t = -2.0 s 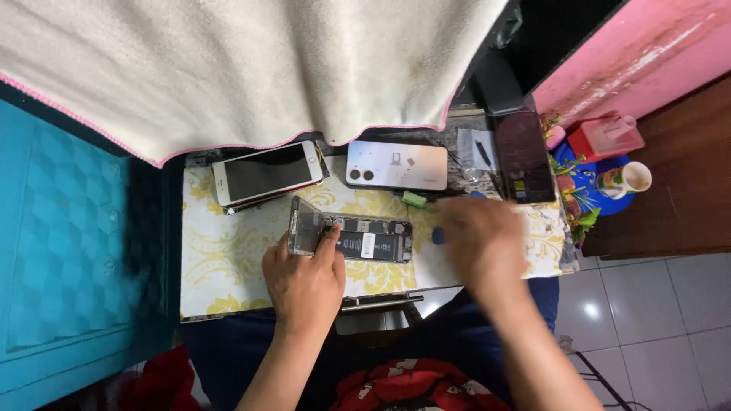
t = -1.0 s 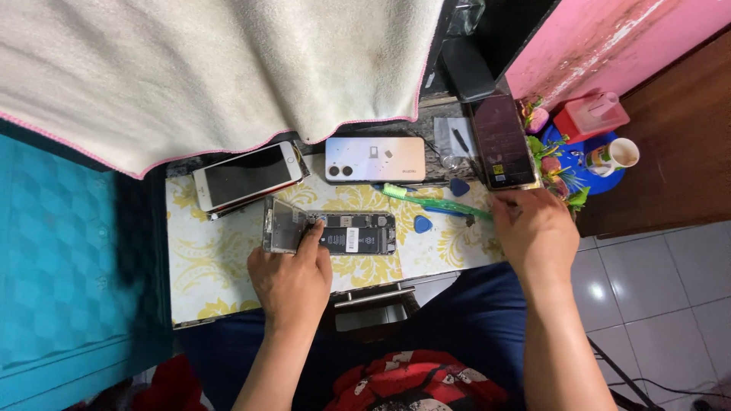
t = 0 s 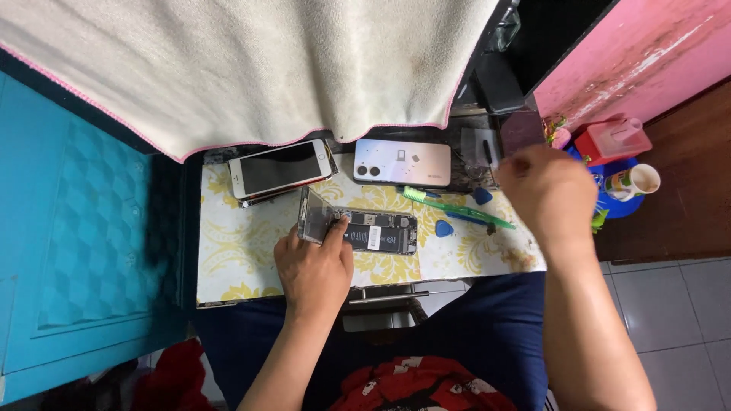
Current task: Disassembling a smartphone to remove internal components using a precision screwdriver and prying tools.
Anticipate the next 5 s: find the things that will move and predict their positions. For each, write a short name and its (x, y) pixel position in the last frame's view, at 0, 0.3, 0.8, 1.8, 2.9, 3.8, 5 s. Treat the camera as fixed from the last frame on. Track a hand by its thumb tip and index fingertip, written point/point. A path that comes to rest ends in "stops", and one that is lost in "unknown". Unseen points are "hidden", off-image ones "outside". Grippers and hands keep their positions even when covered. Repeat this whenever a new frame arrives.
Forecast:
green toothbrush: (459, 209) (459, 209) (459, 209) (456, 206) (482, 169) (498, 194) (498, 194)
precision screwdriver with silver shaft: (498, 171) (449, 221) (442, 227) hidden (466, 200) stops
dark-handled precision screwdriver: hidden hidden hidden hidden hidden (431, 240) (433, 158)
right hand: (505, 169)/(512, 166) (469, 210)/(467, 196) (467, 219)/(461, 220) (473, 204)/(475, 198) (482, 184)/(486, 181) (436, 247)/(428, 251) (426, 164)/(439, 140)

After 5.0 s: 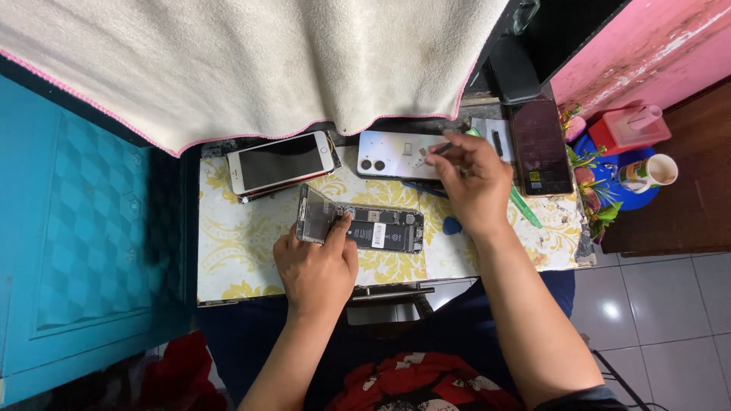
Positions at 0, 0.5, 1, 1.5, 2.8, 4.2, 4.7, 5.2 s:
dark-handled precision screwdriver: (440, 152) (441, 151) (437, 152) (437, 149) (371, 183) (367, 187) (357, 200) hidden
right hand: (432, 158)/(447, 133) (434, 155)/(446, 134) (432, 156)/(444, 136) (431, 154)/(450, 129) (367, 189)/(376, 162) (363, 193)/(371, 166) (354, 201)/(351, 188) (352, 202)/(353, 200)

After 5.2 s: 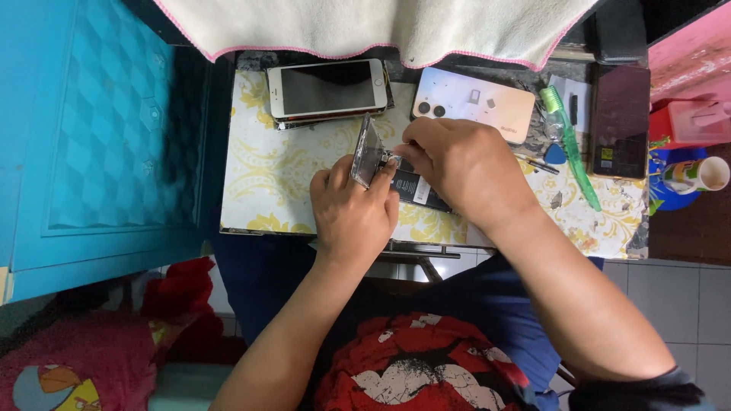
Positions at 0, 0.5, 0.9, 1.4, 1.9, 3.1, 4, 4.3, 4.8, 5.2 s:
dark-handled precision screwdriver: hidden hidden hidden hidden hidden (411, 142) hidden hidden (415, 143) (447, 120)
right hand: (409, 146)/(411, 145) (394, 144)/(417, 151) (410, 146)/(424, 156) (404, 143)/(423, 150) (408, 144)/(426, 155) (409, 153)/(412, 128) (388, 145)/(429, 141) (401, 146)/(435, 143) (431, 138)/(452, 154) (441, 125)/(435, 112)

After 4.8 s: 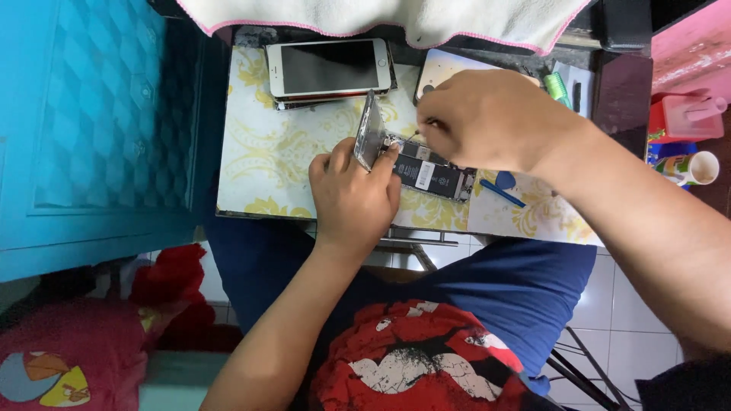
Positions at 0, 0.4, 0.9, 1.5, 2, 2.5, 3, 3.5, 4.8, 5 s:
dark-handled precision screwdriver: (423, 128) (457, 104) (428, 122) (427, 123) (428, 123) (429, 123) (428, 123) (425, 123) (414, 125) (414, 129)
left hand: (389, 173)/(394, 149) (383, 174)/(395, 148) (386, 166)/(397, 147) (387, 165)/(397, 146) (388, 164)/(398, 147) stops
right hand: (439, 123)/(460, 140) (451, 110)/(445, 97) (422, 132)/(430, 95) (424, 130)/(428, 99) (425, 129)/(430, 101) (427, 130)/(432, 99) (425, 130)/(429, 101) (419, 129)/(424, 102) (423, 126)/(415, 114) (422, 128)/(436, 127)

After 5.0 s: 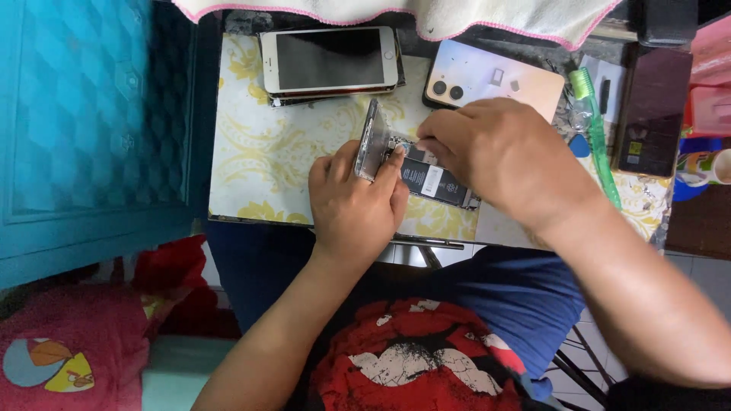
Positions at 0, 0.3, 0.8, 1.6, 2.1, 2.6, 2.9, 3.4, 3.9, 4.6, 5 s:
opened smartphone with raised screen: (413, 172) (412, 171) (411, 172) (411, 173) (412, 173) (414, 171) (414, 166) (412, 159) stops
dark-handled precision screwdriver: (416, 142) hidden hidden hidden hidden (452, 127) (457, 150) (474, 132) (438, 121) (439, 122) (439, 131)
left hand: (390, 174)/(401, 153) (390, 171)/(398, 150) (393, 170)/(395, 153) (394, 171)/(396, 150) (393, 170)/(397, 151) (400, 166)/(399, 150) (409, 165)/(402, 147) (407, 161)/(402, 144) stops
right hand: (425, 141)/(441, 140) (402, 139)/(446, 136) (410, 133)/(453, 134) (409, 131)/(450, 137) (421, 135)/(446, 126) (449, 130)/(446, 126) (461, 156)/(463, 148) (461, 133)/(466, 129) (431, 133)/(458, 111) (432, 134)/(459, 111) (436, 146)/(456, 117)

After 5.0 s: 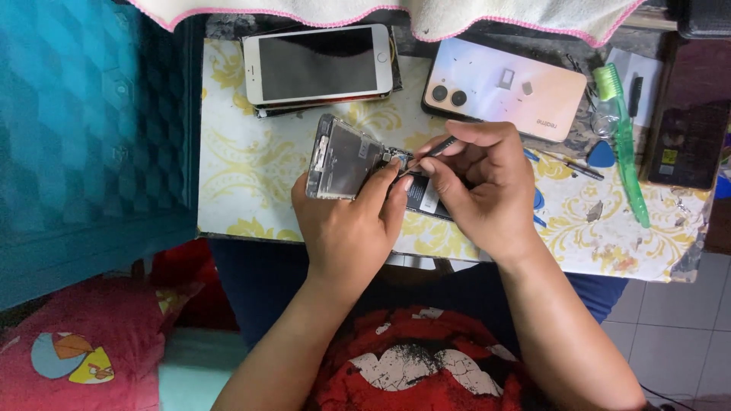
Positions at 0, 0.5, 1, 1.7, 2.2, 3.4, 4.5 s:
right hand: (432, 166)/(453, 136) (429, 168)/(453, 140) (426, 172)/(447, 145) (428, 174)/(446, 146) (426, 170)/(449, 139) (441, 150)/(466, 122) (433, 153)/(451, 130)

